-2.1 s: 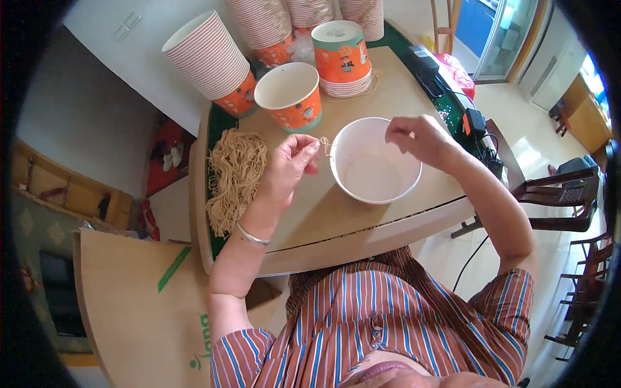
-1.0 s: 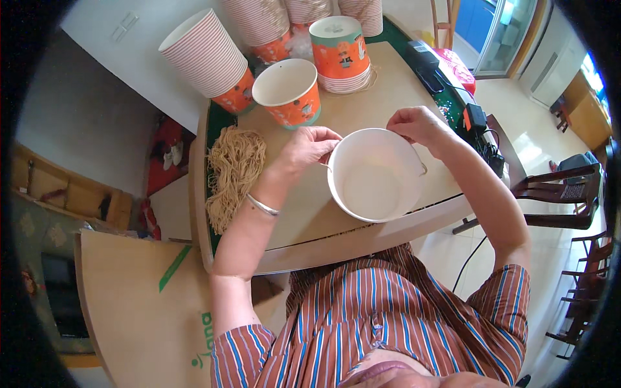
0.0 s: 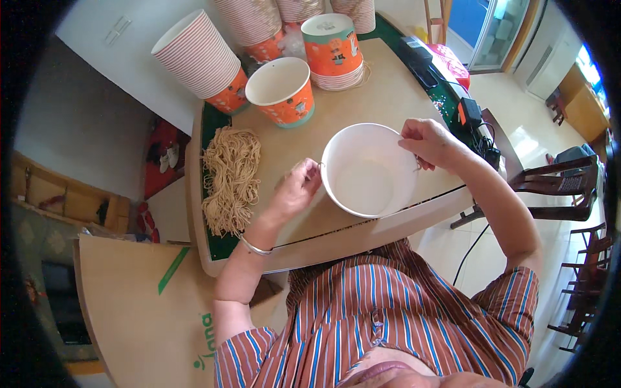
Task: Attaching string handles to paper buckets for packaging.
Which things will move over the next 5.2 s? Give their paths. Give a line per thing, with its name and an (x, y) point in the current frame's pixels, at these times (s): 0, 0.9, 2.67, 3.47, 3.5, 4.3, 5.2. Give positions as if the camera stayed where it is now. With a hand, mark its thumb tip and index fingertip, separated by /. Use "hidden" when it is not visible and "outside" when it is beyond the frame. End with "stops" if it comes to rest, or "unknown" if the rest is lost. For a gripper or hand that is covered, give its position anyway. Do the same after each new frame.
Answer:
orange paper bucket with string handle: (370, 171) (381, 135) (323, 20) (328, 41) stops
left hand: (318, 170)/(318, 174) (338, 135)/(335, 133) (297, 50)/(293, 44) (300, 32)/(288, 23) (302, 30)/(289, 19) (329, 41)/(309, 15) (329, 40)/(309, 15)
right hand: (402, 143)/(406, 147) (417, 121)/(423, 117) (361, 48)/(353, 40) (365, 63)/(368, 61) stops

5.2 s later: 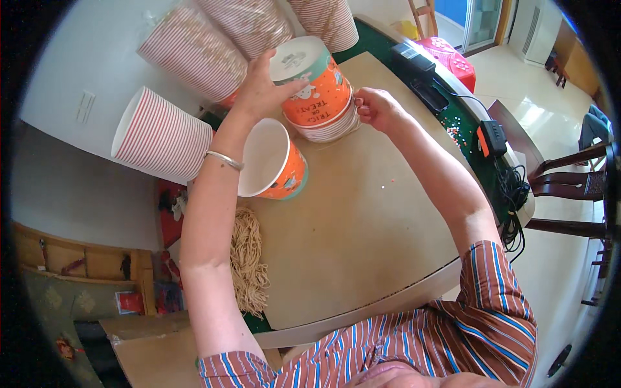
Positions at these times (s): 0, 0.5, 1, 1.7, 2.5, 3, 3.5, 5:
left hand: (304, 83)/(273, 52) (306, 83)/(274, 51) (304, 84)/(273, 52) (306, 84)/(275, 53) (308, 83)/(275, 51) (311, 87)/(283, 58) (310, 87)/(285, 63) (308, 92)/(286, 65)
right hand: (354, 94)/(359, 96) (356, 93)/(361, 97) (352, 89)/(353, 92) (358, 89)/(358, 92) (345, 110)/(353, 112) (331, 134)/(339, 134) (335, 138)/(333, 129) (357, 92)/(359, 92)

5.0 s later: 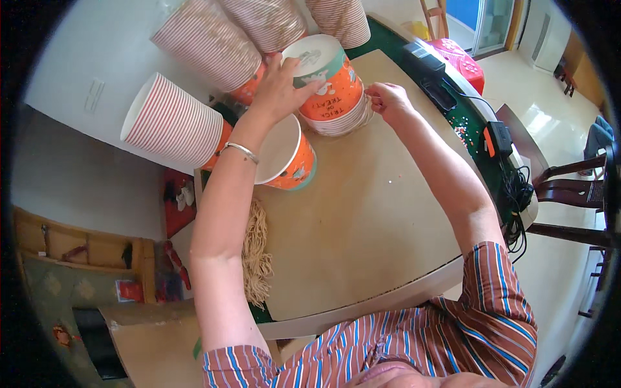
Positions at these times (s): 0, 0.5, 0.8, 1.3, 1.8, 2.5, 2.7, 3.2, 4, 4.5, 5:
orange paper bucket without handle: (284, 153) (284, 153) (284, 153) (284, 153) (284, 153) (284, 153) (284, 153) (284, 153) (261, 142) (262, 190) (293, 237)
left hand: (321, 85)/(299, 58) (320, 84)/(298, 58) (320, 83)/(298, 56) (319, 82)/(294, 59) (321, 83)/(294, 58) (318, 88)/(309, 55) (311, 94)/(304, 60) (273, 167)/(262, 144) (263, 175)/(260, 170) (269, 242)/(266, 240) (306, 283)/(304, 280)
right hand: (367, 88)/(369, 88) (353, 117)/(352, 116) (343, 122)/(345, 120) (332, 131)/(332, 131) (337, 131)/(338, 131) (345, 169)/(344, 167) (348, 178)/(348, 174) (357, 181)/(355, 176) (370, 176)/(369, 172) (370, 171)/(367, 167) (368, 161)/(366, 159)

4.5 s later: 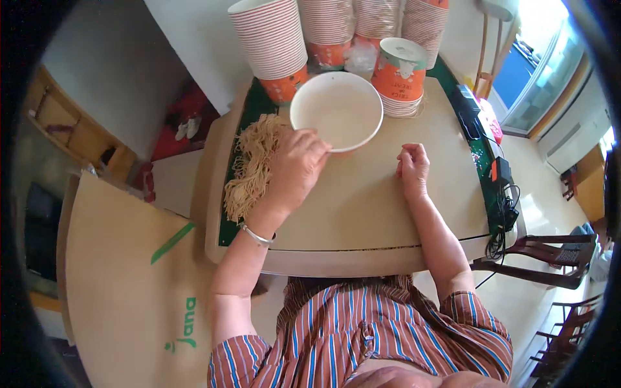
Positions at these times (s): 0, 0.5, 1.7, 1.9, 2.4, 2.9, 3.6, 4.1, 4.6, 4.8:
orange paper bucket without handle: (337, 113) (347, 157) (349, 143) (354, 138) (367, 144) (365, 143) (363, 138) (361, 140) (369, 144) (366, 140)
left hand: (323, 153)/(326, 147) (342, 200)/(348, 192) (340, 146)/(340, 136) (339, 143)/(341, 128) (342, 131)/(353, 122) (353, 130)/(358, 121) (340, 115)/(341, 109) (337, 109)/(347, 104) (367, 125)/(377, 108) (368, 156)/(384, 143)
right hand: (403, 152)/(402, 148) (403, 146)/(402, 143) (387, 152)/(386, 149) (391, 148)/(388, 147) (395, 149)/(388, 147) (391, 149)/(385, 146) (394, 149)/(389, 148) (395, 150)/(389, 151) (390, 152)/(385, 150) (389, 153)/(385, 150)

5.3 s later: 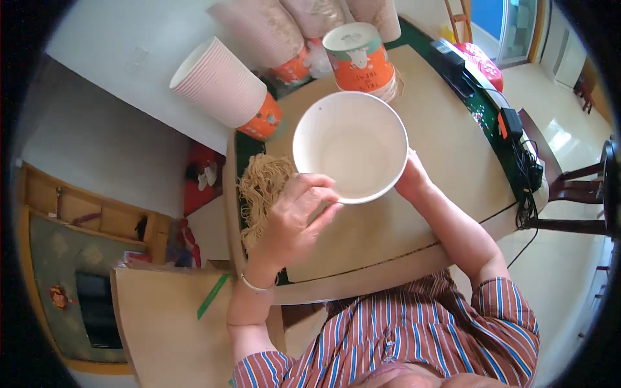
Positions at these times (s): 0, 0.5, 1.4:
left hand: (336, 205)/(333, 197) (311, 191)/(307, 185) (307, 159)/(312, 153)
right hand: (388, 141)/(379, 139) (389, 142)/(371, 140) (382, 146)/(376, 151)

